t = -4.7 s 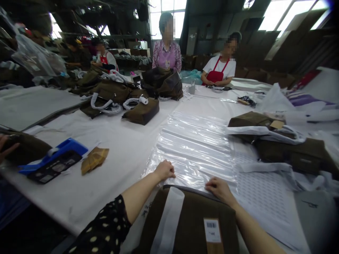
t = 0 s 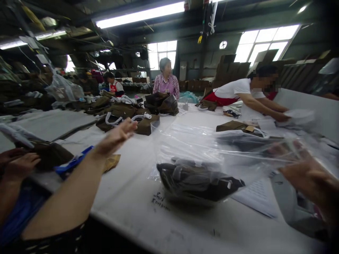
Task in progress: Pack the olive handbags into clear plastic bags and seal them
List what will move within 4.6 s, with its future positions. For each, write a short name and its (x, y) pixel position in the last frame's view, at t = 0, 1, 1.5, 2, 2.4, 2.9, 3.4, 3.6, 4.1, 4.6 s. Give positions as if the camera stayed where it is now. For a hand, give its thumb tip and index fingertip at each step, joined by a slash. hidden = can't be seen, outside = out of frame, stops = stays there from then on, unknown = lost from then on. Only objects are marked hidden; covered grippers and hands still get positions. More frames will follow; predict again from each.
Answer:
olive handbag with wrapped handles: (197, 183) (190, 176) (192, 173) stops
clear plastic bag: (204, 166) (189, 189) (193, 193) (197, 199) stops
left hand: (134, 133)/(136, 122) (159, 185)/(160, 189) unknown
right hand: (293, 163)/(275, 146) (238, 201)/(237, 201) (269, 240)/(253, 215) (267, 216)/(261, 213) (254, 206)/(249, 202) (239, 193)/(242, 193) (246, 197)/(246, 199) (248, 198)/(248, 199) (251, 199)/(251, 200) (254, 197)/(254, 201)

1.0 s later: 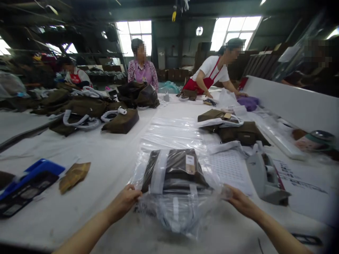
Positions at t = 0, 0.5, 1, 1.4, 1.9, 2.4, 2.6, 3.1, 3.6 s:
clear plastic bag: (175, 187) (179, 192) (183, 197) stops
right hand: (223, 196)/(221, 194) (253, 233)/(236, 208) (247, 201)/(242, 198) (234, 191)/(231, 188) (222, 182)/(224, 181) (227, 185)/(228, 187) (230, 186)/(229, 187) (232, 186)/(232, 187) (235, 186)/(235, 189)

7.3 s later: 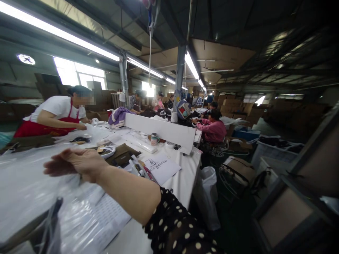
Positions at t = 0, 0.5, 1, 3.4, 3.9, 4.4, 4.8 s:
olive handbag with wrapped handles: (34, 233) (34, 233) (34, 233) hidden outside outside outside
clear plastic bag: (45, 229) (45, 229) hidden hidden outside hidden outside
right hand: (69, 155)/(58, 164) outside outside (154, 182)/(155, 187) outside/(105, 252) outside outside

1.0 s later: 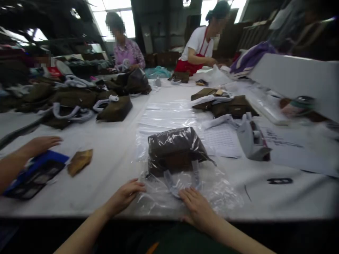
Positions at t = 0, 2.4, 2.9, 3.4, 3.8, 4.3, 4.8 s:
olive handbag with wrapped handles: (174, 152) hidden (182, 150) (176, 155) (180, 149) (183, 150) (183, 150)
clear plastic bag: (177, 171) hidden (181, 162) (171, 169) (176, 166) (182, 160) (180, 174)
right hand: (183, 217)/(179, 193) (275, 145)/(271, 151) (217, 146)/(223, 150) (170, 153)/(171, 145) (215, 158)/(199, 164) (213, 169)/(211, 172) (213, 184)/(209, 187)

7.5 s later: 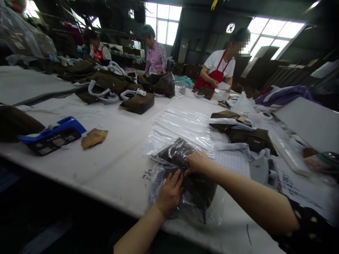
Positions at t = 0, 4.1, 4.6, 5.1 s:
olive handbag with wrapped handles: (138, 103) (131, 90) (137, 159) (179, 178)
left hand: (181, 187)/(183, 174) (118, 93)/(115, 94) (124, 177)/(123, 173) outside

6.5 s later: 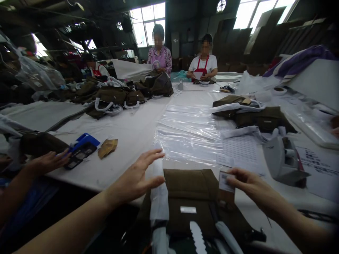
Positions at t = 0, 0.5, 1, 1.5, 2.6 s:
olive handbag with wrapped handles: (192, 206) (191, 166) (189, 173) (188, 174) (184, 160)
left hand: (162, 191)/(162, 168) (163, 177)/(157, 160) (174, 169)/(174, 155) (183, 164)/(182, 150) (181, 129)/(184, 126)
right hand: (231, 177)/(228, 177) (211, 173)/(217, 156) (203, 169)/(202, 156) (190, 164)/(186, 152) (200, 136)/(198, 137)

